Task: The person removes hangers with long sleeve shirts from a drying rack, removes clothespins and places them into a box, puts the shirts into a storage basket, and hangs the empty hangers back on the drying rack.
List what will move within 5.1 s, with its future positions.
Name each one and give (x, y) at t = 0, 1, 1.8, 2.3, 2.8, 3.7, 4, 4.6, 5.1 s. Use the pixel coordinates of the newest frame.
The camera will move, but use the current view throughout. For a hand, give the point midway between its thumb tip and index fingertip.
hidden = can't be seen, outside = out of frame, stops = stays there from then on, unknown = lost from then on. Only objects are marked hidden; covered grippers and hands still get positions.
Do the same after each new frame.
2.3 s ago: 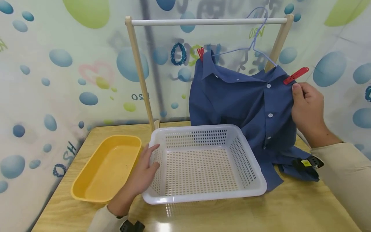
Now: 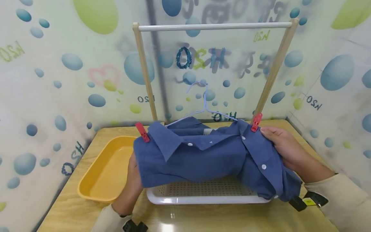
blue long sleeve shirt: (214, 158) (217, 166) stops
light blue wire hanger: (205, 111) (207, 129) (206, 132) stops
red clothespin: (143, 133) (156, 149) (157, 149) (157, 152) (158, 153) (160, 155) (160, 154) (159, 153) (158, 152)
red clothespin: (256, 122) (250, 136) (247, 139) stops
left hand: (145, 147) (152, 141) (154, 143) stops
right hand: (255, 131) (245, 139) (236, 145) stops

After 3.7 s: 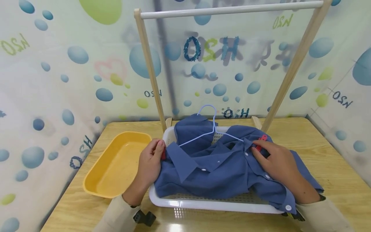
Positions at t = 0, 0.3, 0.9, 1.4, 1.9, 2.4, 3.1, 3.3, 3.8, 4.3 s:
red clothespin: (164, 154) (164, 153) (164, 152) (162, 151) (158, 150) (148, 141) (132, 145) (132, 152) (136, 161) (136, 163)
left hand: (161, 144) (161, 143) (160, 144) (159, 143) (155, 141) (147, 136) (134, 148) (132, 157) (135, 165) (133, 167)

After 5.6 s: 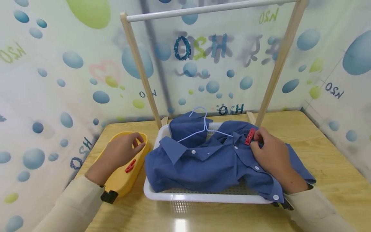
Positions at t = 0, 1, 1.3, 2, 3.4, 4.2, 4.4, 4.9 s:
blue long sleeve shirt: (214, 163) (222, 164) (223, 165) (224, 166) (225, 166) (225, 167) (225, 166) (222, 162)
light blue wire hanger: (205, 130) (208, 130) (204, 128) (205, 129) (205, 129) (205, 129) (204, 129) (211, 136)
red clothespin: (250, 137) (250, 137) (250, 137) (247, 139) (244, 139) (244, 138) (244, 137) (230, 123)
left hand: (140, 146) (225, 130) (241, 131) (245, 135) (243, 138) (243, 137) (242, 135) (228, 120)

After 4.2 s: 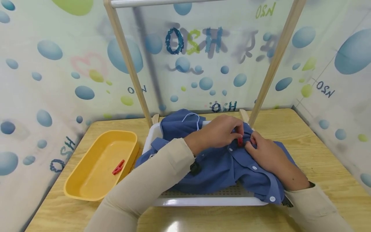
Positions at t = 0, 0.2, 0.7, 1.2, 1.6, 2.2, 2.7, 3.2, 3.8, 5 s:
blue long sleeve shirt: (219, 168) (219, 167) (216, 163) (211, 163) stops
light blue wire hanger: (198, 128) (198, 128) (205, 135) (199, 134) stops
red clothespin: (240, 139) (240, 138) (227, 124) (176, 114) (142, 126) (106, 160) (101, 171) stops
left hand: (238, 137) (238, 135) (224, 120) (173, 113) (141, 123) (107, 151) (106, 162) (109, 162) (136, 145) (167, 150)

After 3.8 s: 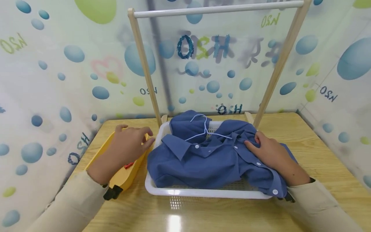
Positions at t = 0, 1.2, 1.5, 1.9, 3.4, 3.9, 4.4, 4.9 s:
light blue wire hanger: (206, 133) (206, 133) (206, 133) (206, 133) (211, 125) (215, 122) (214, 124) (214, 128)
left hand: (149, 140) (177, 146) (176, 149) (176, 149) (165, 142) (161, 137) stops
right hand: (248, 144) (248, 145) (243, 144) (237, 143) (247, 136) (253, 134) (244, 131) (242, 136)

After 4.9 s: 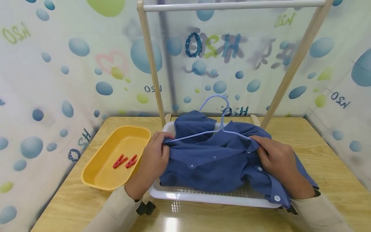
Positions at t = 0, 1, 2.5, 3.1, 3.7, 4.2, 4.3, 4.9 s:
light blue wire hanger: (221, 131) (222, 129) (230, 123) (229, 123) (230, 120) stops
left hand: (167, 140) (159, 137) (156, 130) (156, 132) (159, 131) (163, 137) stops
right hand: (251, 141) (253, 139) (258, 136) (257, 136) (258, 136) (256, 136) stops

